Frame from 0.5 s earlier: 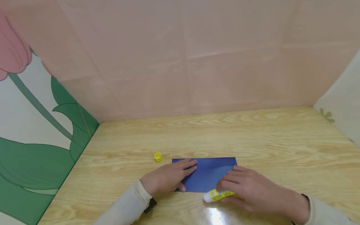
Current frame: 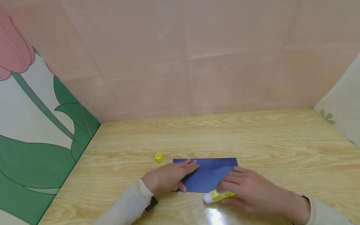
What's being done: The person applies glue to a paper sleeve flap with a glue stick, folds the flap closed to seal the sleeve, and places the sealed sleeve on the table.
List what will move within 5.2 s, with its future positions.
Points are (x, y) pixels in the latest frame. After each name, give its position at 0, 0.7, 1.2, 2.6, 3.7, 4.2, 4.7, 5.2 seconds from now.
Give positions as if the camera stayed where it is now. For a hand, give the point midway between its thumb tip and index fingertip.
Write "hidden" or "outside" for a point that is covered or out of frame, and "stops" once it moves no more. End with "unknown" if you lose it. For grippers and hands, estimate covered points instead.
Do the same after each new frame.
blue paper sleeve: (206, 175) (204, 176) (202, 177) (199, 175) stops
left hand: (201, 178) (200, 181) (208, 180) (215, 178) (216, 178) (222, 177) (218, 178) (206, 180)

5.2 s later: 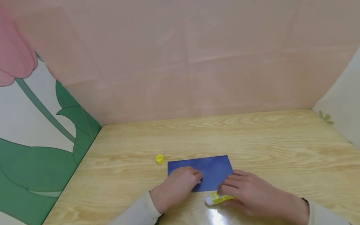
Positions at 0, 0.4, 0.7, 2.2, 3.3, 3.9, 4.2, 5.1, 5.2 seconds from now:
blue paper sleeve: (200, 175) (199, 175) (201, 174) (204, 171) (206, 172) (208, 188) (208, 188) (208, 180) (208, 179)
yellow glue stick: (222, 198) (221, 198) (221, 198) (221, 199) (220, 199) (220, 198) (221, 197) (222, 187) (222, 187)
left hand: (207, 181) (197, 198) (198, 197) (179, 174) (176, 184) (181, 185) (179, 178) (187, 180) (186, 180)
right hand: (227, 203) (226, 203) (226, 204) (226, 204) (225, 203) (226, 203) (225, 201) (227, 192) (227, 191)

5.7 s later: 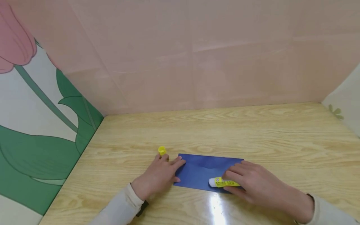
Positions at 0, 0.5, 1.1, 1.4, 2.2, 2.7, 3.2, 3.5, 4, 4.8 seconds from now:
left hand: (190, 171) (191, 170) (190, 172) (192, 171) (203, 172) (211, 177) (214, 177) (217, 177) (209, 173) (213, 175)
right hand: (231, 187) (229, 187) (228, 188) (228, 190) (229, 190) (229, 191) stops

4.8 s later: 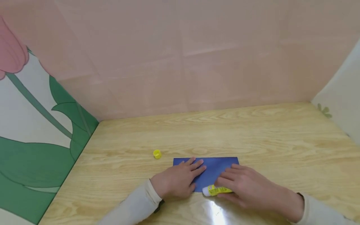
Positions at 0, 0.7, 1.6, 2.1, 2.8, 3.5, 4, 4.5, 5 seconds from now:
blue paper sleeve: (206, 174) (193, 172) (193, 171) (193, 172) (192, 172) (192, 172) (195, 172) (194, 167) (202, 154)
left hand: (208, 176) (198, 173) (204, 168) (207, 172) (215, 172) (226, 170) (209, 175) (189, 184) (197, 171)

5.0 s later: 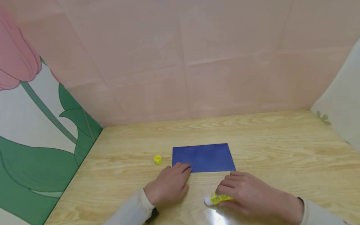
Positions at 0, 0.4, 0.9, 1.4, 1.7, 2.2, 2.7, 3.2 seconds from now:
yellow glue stick: (220, 198) (219, 195) (220, 193) (219, 185) (213, 170) (208, 167) (207, 167) (205, 163)
left hand: (198, 176) (197, 171) (198, 171) (197, 171) (204, 168) (211, 169) (210, 170) (207, 168)
right hand: (224, 202) (223, 198) (223, 197) (222, 188) (218, 172) (215, 170) (216, 169) (222, 163)

